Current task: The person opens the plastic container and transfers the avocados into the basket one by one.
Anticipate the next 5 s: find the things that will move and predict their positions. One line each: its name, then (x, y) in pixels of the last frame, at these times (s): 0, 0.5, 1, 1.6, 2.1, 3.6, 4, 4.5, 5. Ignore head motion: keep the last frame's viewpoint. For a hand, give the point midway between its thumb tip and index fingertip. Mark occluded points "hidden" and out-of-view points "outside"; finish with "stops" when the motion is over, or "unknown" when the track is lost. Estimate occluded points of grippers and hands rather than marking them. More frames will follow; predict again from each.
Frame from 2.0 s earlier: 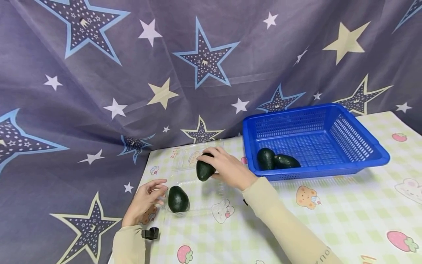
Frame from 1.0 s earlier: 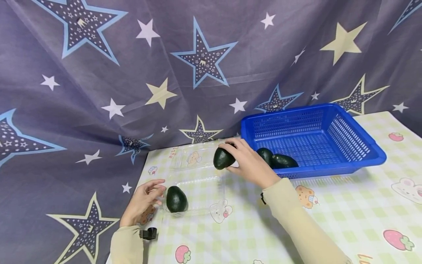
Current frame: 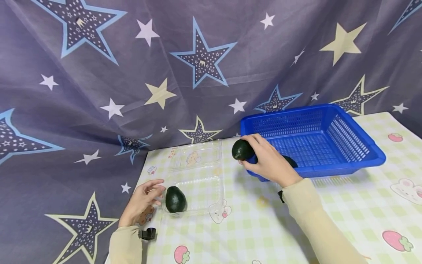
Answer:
dark green avocado: (243, 150) (255, 150) (266, 154) (279, 154) (288, 156) (284, 158) stops
right hand: (234, 150) (246, 149) (257, 151) (270, 152) (272, 156) (218, 151) (199, 161) (180, 179) (175, 191)

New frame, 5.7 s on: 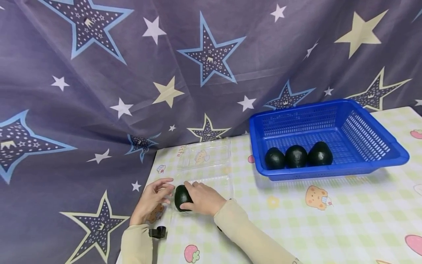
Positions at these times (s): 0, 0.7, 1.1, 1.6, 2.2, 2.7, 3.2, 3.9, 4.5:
dark green avocado: (184, 198) (182, 197) (185, 192) (193, 181) (212, 167) (232, 156) (245, 151) (256, 147) (271, 148)
right hand: (177, 193) (172, 197) (175, 190) (182, 181) (201, 166) (220, 155) (233, 150) (245, 144) (259, 145)

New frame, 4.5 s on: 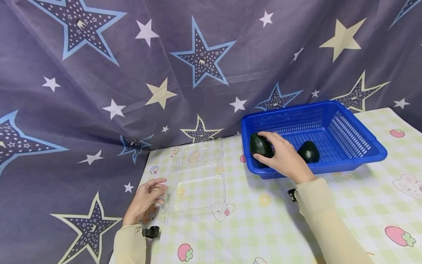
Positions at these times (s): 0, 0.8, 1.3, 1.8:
dark green avocado: (261, 147) (278, 148) (288, 147) (290, 146)
right hand: (250, 144) (266, 146) (271, 152) (271, 151)

